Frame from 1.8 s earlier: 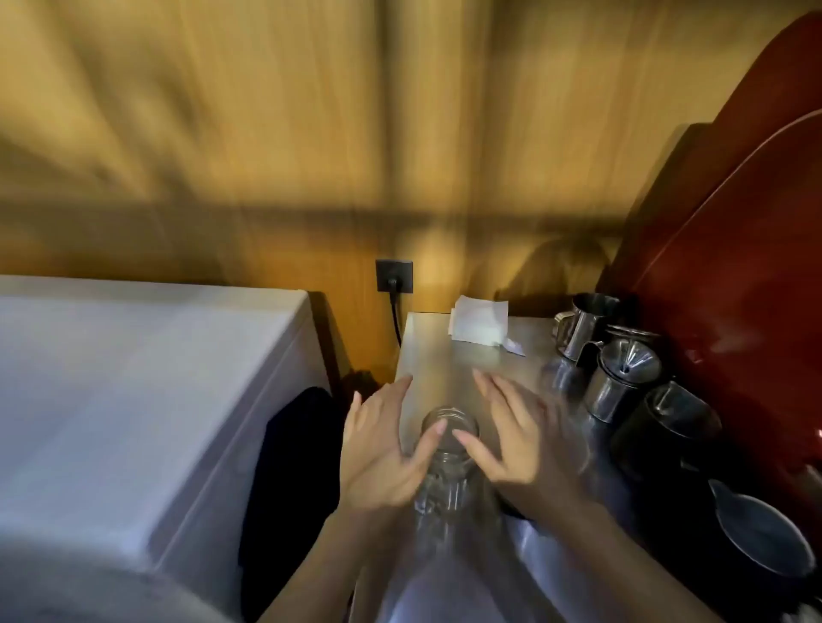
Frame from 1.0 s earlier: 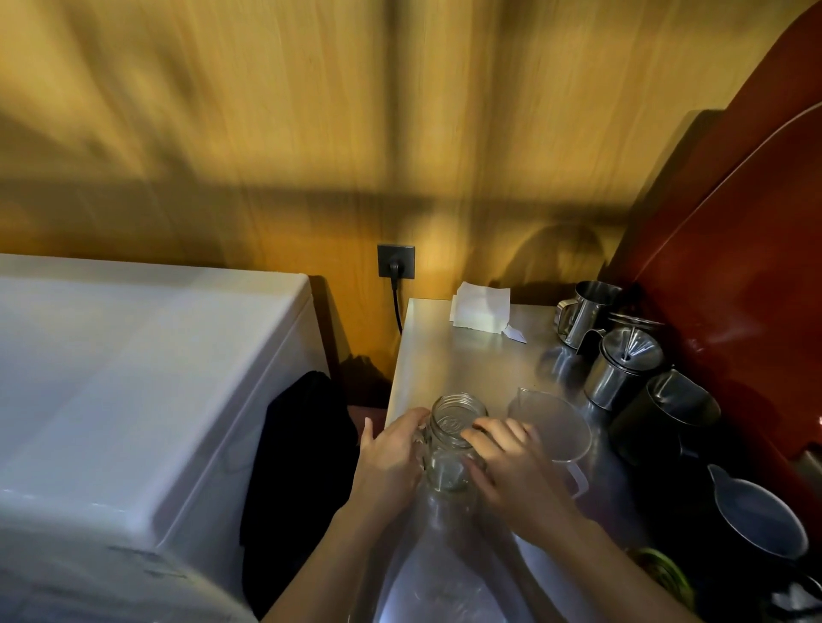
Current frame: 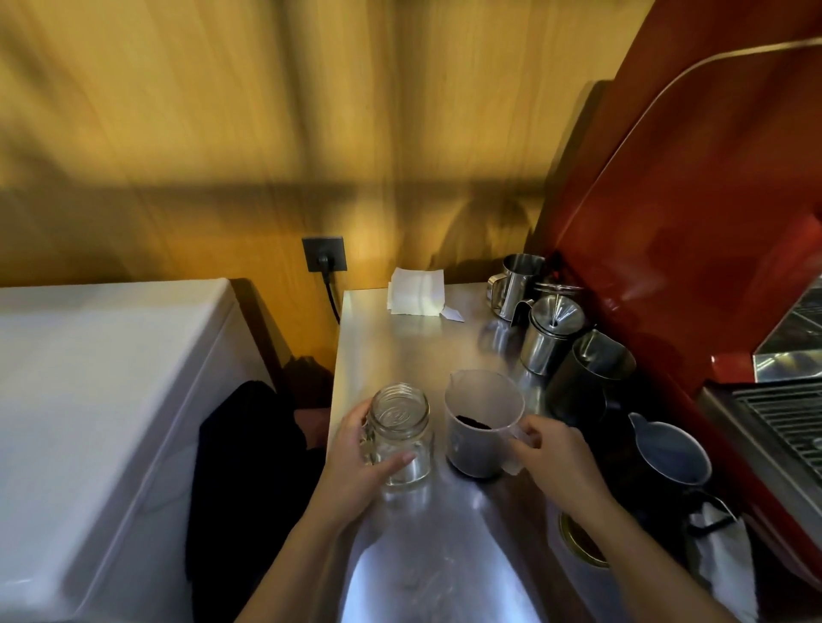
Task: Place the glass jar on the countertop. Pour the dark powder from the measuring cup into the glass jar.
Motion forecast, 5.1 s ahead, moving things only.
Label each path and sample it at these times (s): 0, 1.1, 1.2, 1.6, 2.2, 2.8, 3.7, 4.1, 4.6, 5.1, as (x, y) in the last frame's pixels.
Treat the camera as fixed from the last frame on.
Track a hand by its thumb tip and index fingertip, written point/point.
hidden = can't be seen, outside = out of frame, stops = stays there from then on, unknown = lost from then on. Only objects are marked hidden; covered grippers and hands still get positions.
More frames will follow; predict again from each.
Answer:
translucent plastic measuring cup: (483, 424) (479, 376) (473, 374) (457, 366) (436, 364) (424, 363) (414, 365) (411, 366) (406, 365) (403, 360)
left hand: (420, 454)/(388, 394) (427, 456)/(391, 400) (425, 451)/(389, 395) (423, 449)/(389, 416) stops
right hand: (511, 439)/(521, 451) (512, 337)/(502, 335) (502, 330)/(493, 331) (457, 327)/(457, 329) (416, 328)/(425, 329) (393, 343)/(401, 330) (382, 361)/(390, 341) (387, 370)/(393, 346) (383, 373)/(393, 351) (381, 376)/(395, 355)

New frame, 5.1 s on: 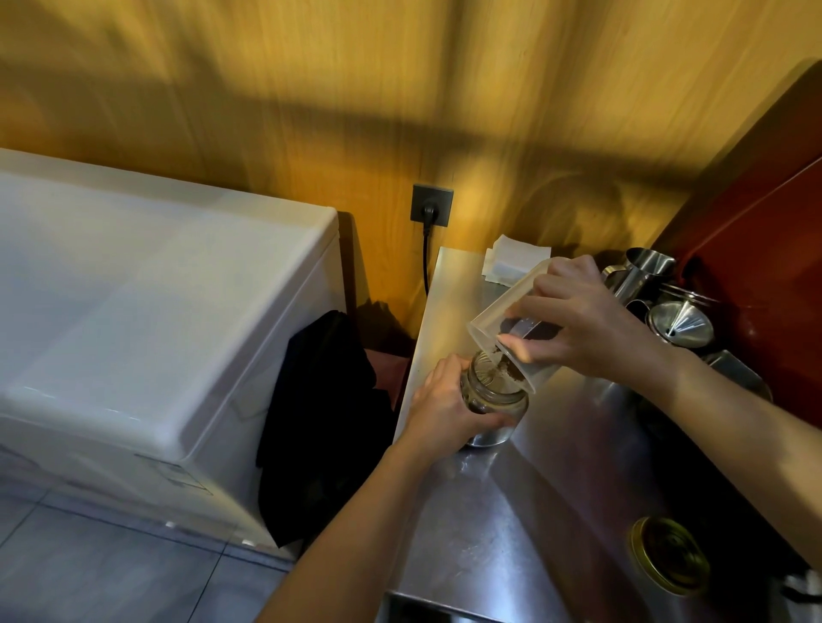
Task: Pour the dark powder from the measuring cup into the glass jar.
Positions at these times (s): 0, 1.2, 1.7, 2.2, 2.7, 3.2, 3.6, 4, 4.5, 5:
translucent plastic measuring cup: (532, 324) (508, 322) (499, 320) (498, 318) (492, 318) (492, 315) (488, 317) (491, 322) (514, 320) (593, 375)
right hand: (503, 333)/(518, 317) (502, 333)/(519, 318) (500, 333)/(521, 320) (501, 334)/(521, 322) (500, 338)/(520, 326) (502, 339)/(520, 325) (500, 347)/(515, 335) (501, 349)/(519, 336) (520, 330)/(539, 321) (635, 357)/(629, 389)

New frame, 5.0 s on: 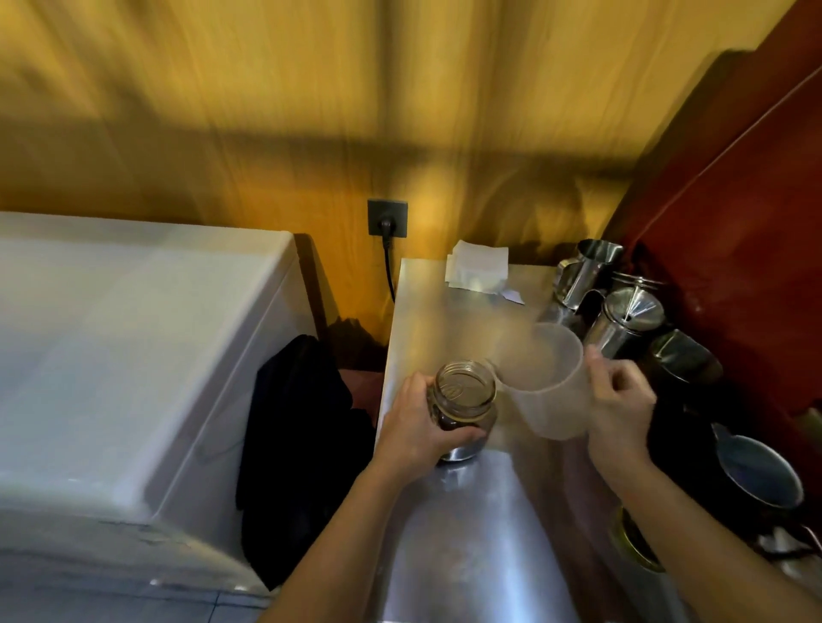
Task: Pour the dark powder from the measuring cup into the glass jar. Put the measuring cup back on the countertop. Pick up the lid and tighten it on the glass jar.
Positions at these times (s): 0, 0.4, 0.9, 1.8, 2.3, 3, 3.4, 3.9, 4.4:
translucent plastic measuring cup: (546, 380) (557, 396) (573, 427) stops
gold metal jar lid: (637, 542) (637, 542) (637, 542) (614, 514) (607, 415) (473, 380) (468, 383) stops
right hand: (594, 349)/(592, 381) (592, 394)/(583, 406) (599, 396)/(603, 397) (592, 515)/(600, 489) (570, 423)/(602, 390) (456, 408)/(451, 357) (456, 414)/(436, 374) (446, 411)/(450, 363) (450, 413)/(434, 365)

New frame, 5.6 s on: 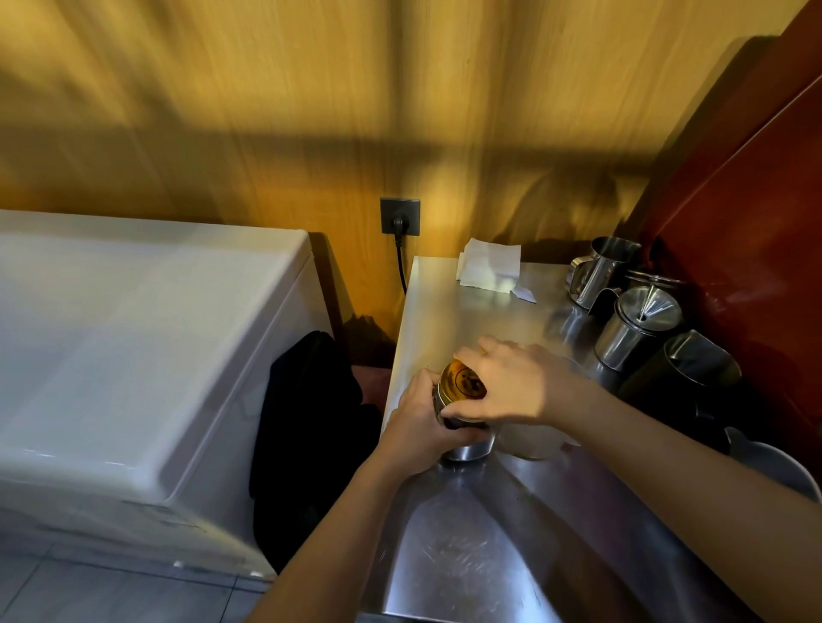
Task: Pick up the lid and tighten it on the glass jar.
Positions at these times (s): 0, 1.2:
right hand: (443, 409)/(454, 357) (436, 393)/(465, 377)

